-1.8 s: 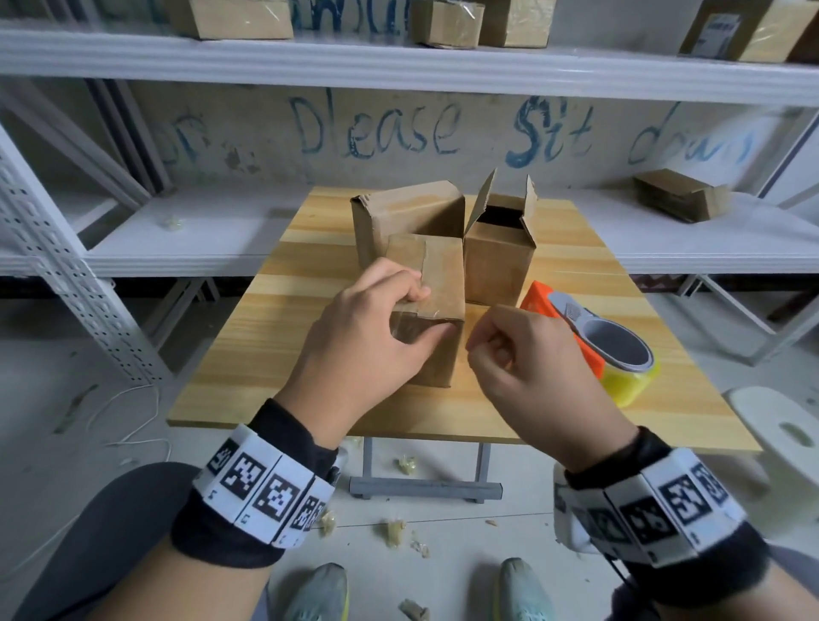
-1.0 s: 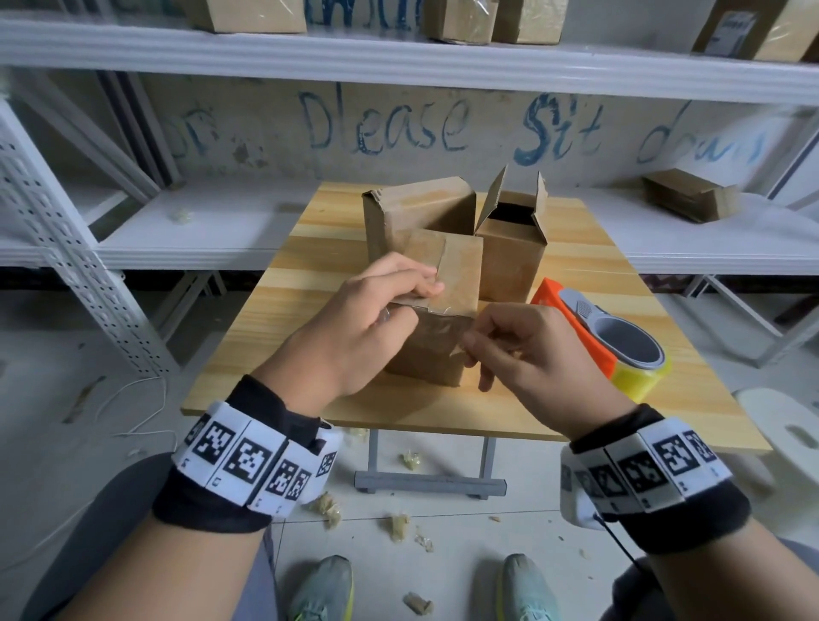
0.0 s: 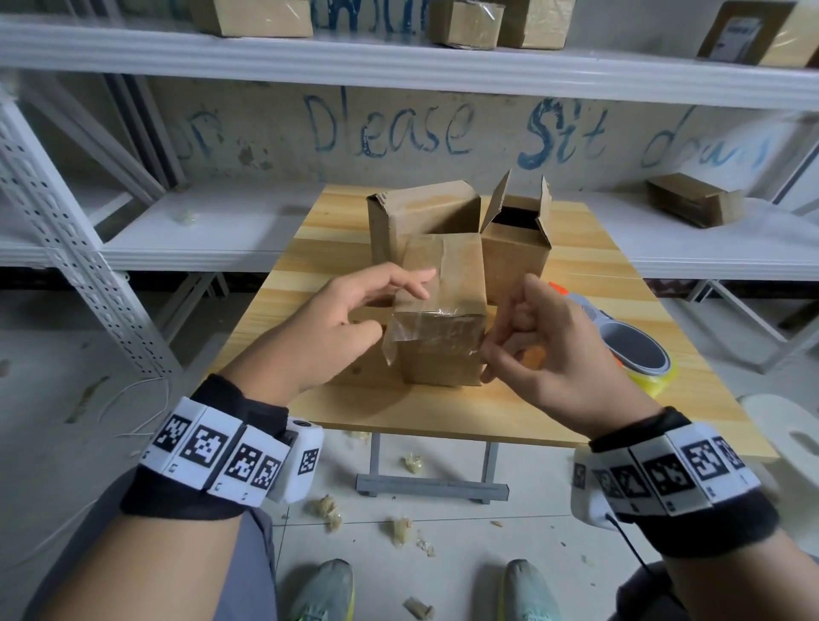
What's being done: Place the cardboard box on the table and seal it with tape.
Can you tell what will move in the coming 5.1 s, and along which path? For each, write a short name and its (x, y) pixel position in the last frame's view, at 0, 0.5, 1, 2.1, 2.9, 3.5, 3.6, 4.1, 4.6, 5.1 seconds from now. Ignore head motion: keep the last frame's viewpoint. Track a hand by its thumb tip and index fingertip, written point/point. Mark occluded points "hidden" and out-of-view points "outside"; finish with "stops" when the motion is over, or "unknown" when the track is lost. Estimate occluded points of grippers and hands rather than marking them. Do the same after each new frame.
taped brown cardboard box: (443, 305) (446, 313) (441, 310) (440, 311) (438, 311) (450, 316) (450, 322) (456, 334) stops
left hand: (364, 334)/(425, 306) (404, 323)/(434, 298) (405, 328)/(434, 290) (425, 327)/(441, 293) (397, 316)/(436, 297) (434, 337)/(432, 274) (412, 335)/(435, 275) (420, 279)/(389, 247) (417, 278)/(344, 221) (395, 272)/(383, 304)
right hand: (483, 345)/(497, 330) (467, 345)/(476, 319) (466, 337)/(470, 280) (446, 351)/(468, 307) (476, 332)/(462, 293) (470, 342)/(455, 305) (496, 316)/(486, 293) (500, 284)/(523, 274) (505, 285)/(539, 258) (528, 282)/(495, 303)

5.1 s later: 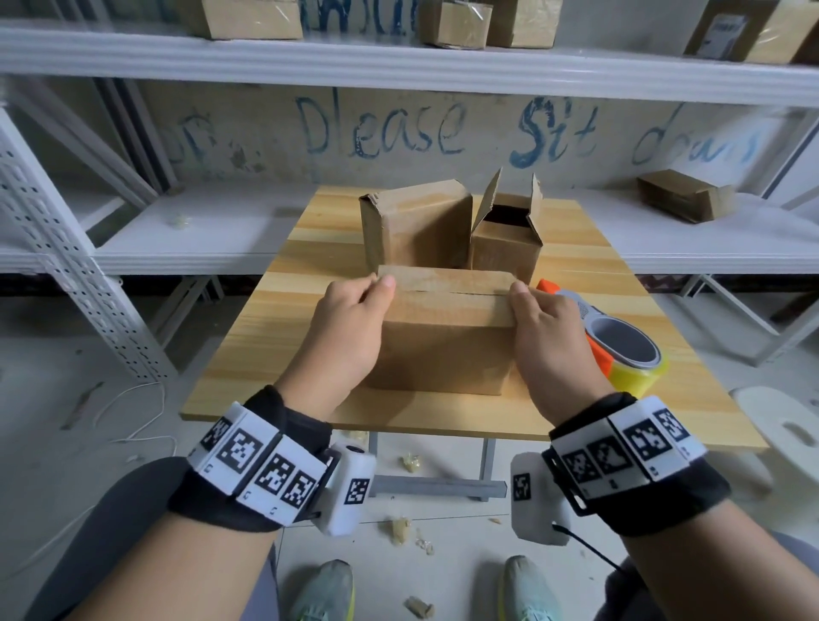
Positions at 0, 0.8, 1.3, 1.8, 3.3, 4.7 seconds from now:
taped brown cardboard box: (444, 329) (439, 338) (444, 337) (439, 338) (431, 333) (412, 326)
left hand: (387, 271)/(376, 302) (371, 248)/(356, 318) (404, 273)/(386, 290) (379, 275)/(373, 315) (374, 276)/(358, 332) (406, 344)/(381, 271)
right hand: (520, 278)/(488, 300) (519, 262)/(517, 326) (486, 279)/(485, 320) (512, 280)/(502, 333) (501, 281)/(484, 323) (475, 295)/(494, 265)

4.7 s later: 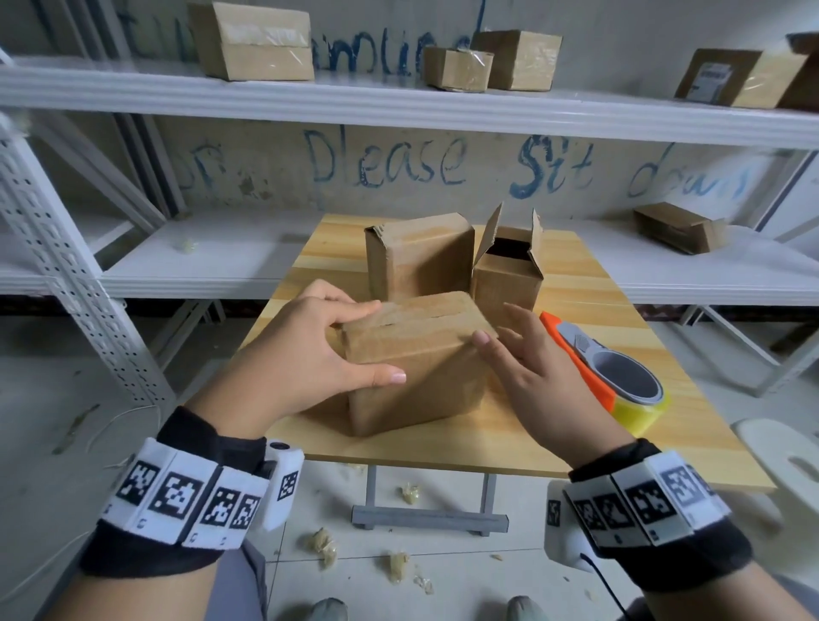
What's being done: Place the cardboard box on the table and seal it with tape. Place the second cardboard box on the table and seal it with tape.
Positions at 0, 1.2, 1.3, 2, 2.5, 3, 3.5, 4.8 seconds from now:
taped brown cardboard box: (416, 360) (327, 281) (327, 273) (304, 259) (317, 264) (324, 254) (340, 255) (349, 241)
brown cardboard box with torn flap: (420, 257) (420, 257) (420, 257) (396, 265) (410, 260) (416, 261) (440, 327) (440, 355)
left hand: (410, 380)/(386, 304) (362, 319)/(290, 272) (350, 299)/(292, 263) (305, 306)/(316, 267) (318, 282)/(312, 249) (329, 300)/(312, 248) (355, 302)/(344, 254) (419, 351)/(431, 260)
right hand: (478, 330)/(496, 299) (470, 347)/(477, 334) (468, 339)/(471, 321) (383, 240)/(359, 236) (399, 226)/(395, 206) (453, 247)/(427, 221) (531, 324)/(488, 313) (493, 370)/(492, 331)

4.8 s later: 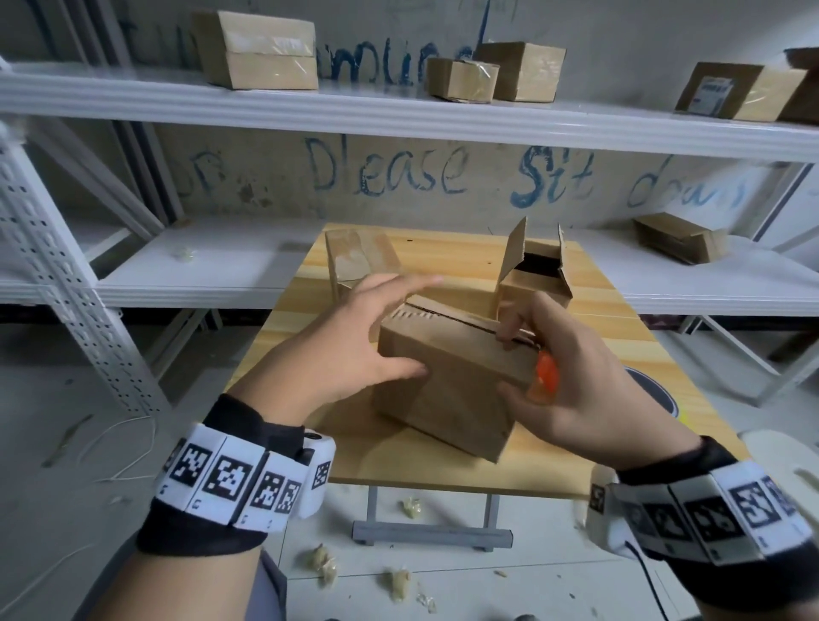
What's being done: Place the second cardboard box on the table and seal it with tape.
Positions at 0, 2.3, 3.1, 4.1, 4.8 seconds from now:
brown cardboard box with torn flap: (454, 374) (479, 381) (473, 387) stops
orange tape dispenser with tape roll: (614, 391) (588, 291) (547, 291) (559, 269) (525, 301)
left hand: (432, 369)/(444, 275) (459, 350)/(454, 287) (433, 278)/(446, 278) (350, 254)/(351, 258) (361, 352)/(366, 355)
right hand: (509, 390)/(508, 349) (637, 250)/(626, 254) (603, 229)/(597, 276) (612, 219)/(588, 244) (568, 233)/(566, 259)

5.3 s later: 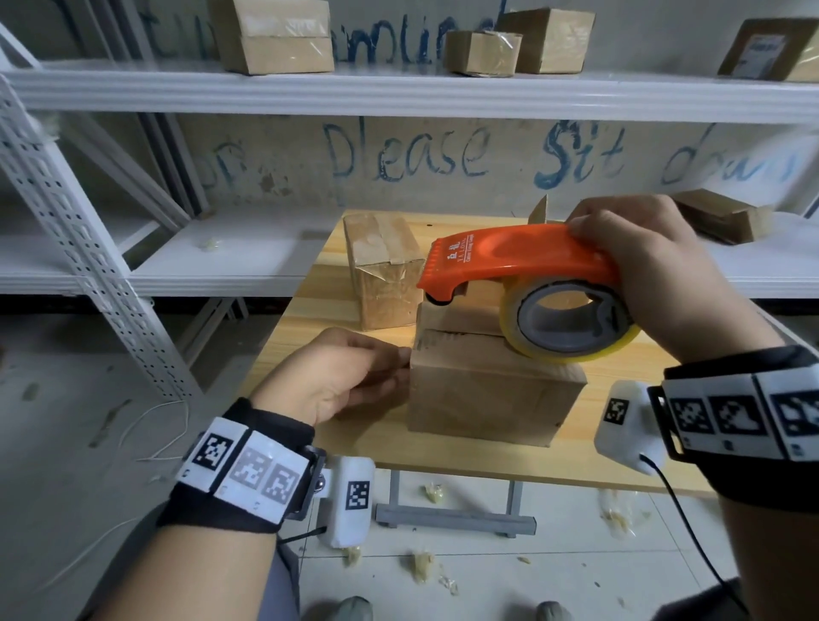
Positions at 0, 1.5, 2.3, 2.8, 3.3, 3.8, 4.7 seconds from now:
brown cardboard box with torn flap: (491, 378) (491, 377) (481, 370) (473, 371) (470, 370) (467, 371) (465, 376)
orange tape dispenser with tape roll: (537, 284) (538, 286) (626, 333) (692, 362) (677, 384) (682, 406) (733, 401)
left hand: (395, 363)/(404, 361) (470, 393)/(449, 304) (445, 386)/(428, 293) (436, 387)/(420, 307) (434, 388)/(421, 303) (428, 388)/(419, 304) (428, 390)/(416, 305)
right hand: (568, 215)/(593, 259) (553, 232)/(530, 229) (648, 296)/(623, 293) (735, 326)/(680, 321) (699, 357)/(679, 388) (681, 369)/(678, 397) (792, 378)/(717, 388)

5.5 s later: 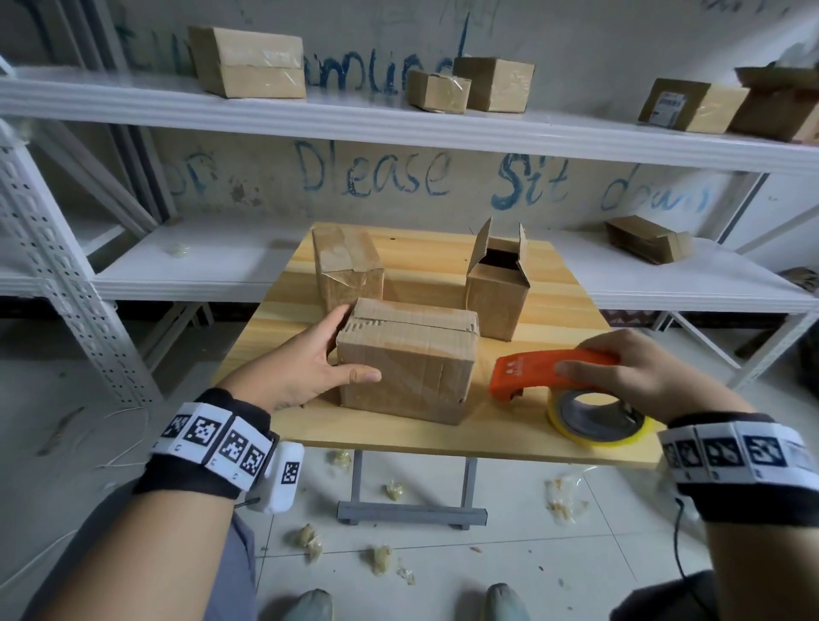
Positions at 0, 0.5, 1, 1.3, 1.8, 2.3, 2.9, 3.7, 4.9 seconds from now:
orange tape dispenser with tape roll: (578, 391) (527, 353) (512, 354) (502, 368) (552, 368) (573, 350) (533, 339) (568, 367) (568, 367)
left hand: (378, 371)/(372, 302) (380, 370)/(369, 299) (380, 371)/(364, 301) (385, 375)/(373, 307) (377, 367)/(367, 300) (379, 369)/(367, 299) (382, 368)/(371, 299) (389, 375)/(383, 304) (384, 391)/(376, 337)
right hand: (551, 367)/(573, 384) (500, 336)/(502, 327) (494, 328)/(507, 333) (482, 330)/(500, 334) (543, 328)/(542, 343) (573, 328)/(587, 343) (539, 335)/(540, 341) (368, 362)/(384, 316) (494, 321)/(430, 336)

